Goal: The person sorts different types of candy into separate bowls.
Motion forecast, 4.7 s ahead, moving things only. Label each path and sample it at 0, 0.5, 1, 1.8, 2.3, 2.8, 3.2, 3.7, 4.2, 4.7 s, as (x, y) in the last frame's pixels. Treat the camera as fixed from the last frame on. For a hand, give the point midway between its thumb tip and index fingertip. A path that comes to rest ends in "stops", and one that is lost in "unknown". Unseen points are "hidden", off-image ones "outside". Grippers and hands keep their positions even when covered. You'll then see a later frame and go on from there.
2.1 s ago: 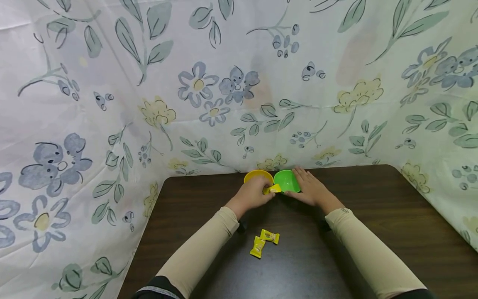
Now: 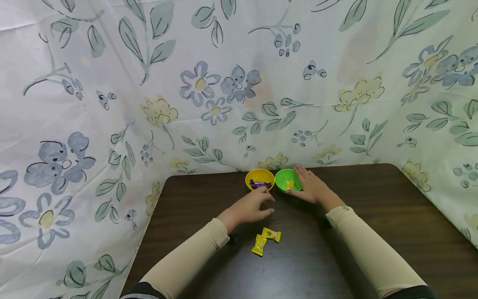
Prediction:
yellow wrapped candy: (271, 235) (271, 235) (271, 235) (272, 235) (275, 235) (281, 235) (282, 234) (282, 230) (281, 226) (278, 225)
left hand: (274, 209) (267, 224) (269, 235) (273, 237) (276, 237) (282, 237) (283, 236) (283, 232) (282, 230) (280, 228)

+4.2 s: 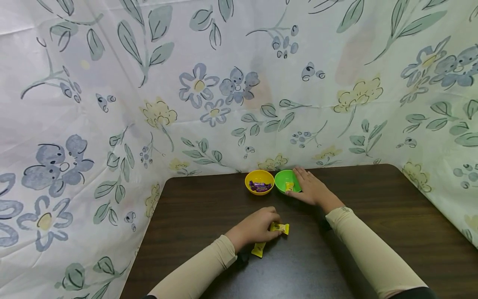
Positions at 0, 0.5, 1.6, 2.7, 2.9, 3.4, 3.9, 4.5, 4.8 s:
yellow wrapped candy: (280, 228) (277, 226) (271, 202) (276, 187) (276, 186) (286, 187) stops
left hand: (281, 231) (279, 229) (272, 206) (276, 190) (277, 188) (280, 186) (275, 190) (270, 195) (269, 200)

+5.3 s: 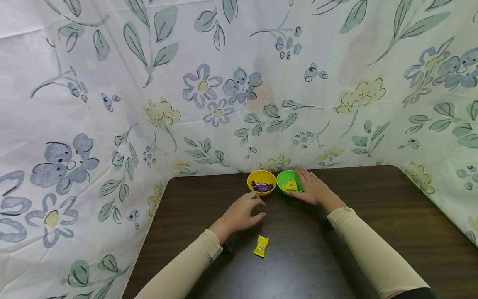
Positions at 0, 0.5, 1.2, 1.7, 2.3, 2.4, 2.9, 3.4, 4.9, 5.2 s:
yellow wrapped candy: (261, 247) (261, 247) (261, 247) (262, 246) (265, 247) (266, 247) (271, 247) (274, 247) (274, 230) (273, 226)
left hand: (265, 212) (260, 224) (258, 243) (259, 249) (266, 251) (267, 250) (273, 251) (276, 250) (277, 234) (275, 229)

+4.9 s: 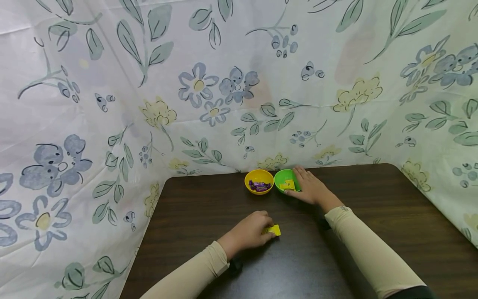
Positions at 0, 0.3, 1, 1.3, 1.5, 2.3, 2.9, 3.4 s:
yellow wrapped candy: (272, 230) (270, 226) (270, 217) (271, 217) (273, 213) (276, 198) (277, 184) (283, 183)
left hand: (274, 234) (273, 229) (272, 221) (274, 219) (275, 216) (278, 200) (279, 186) (283, 178)

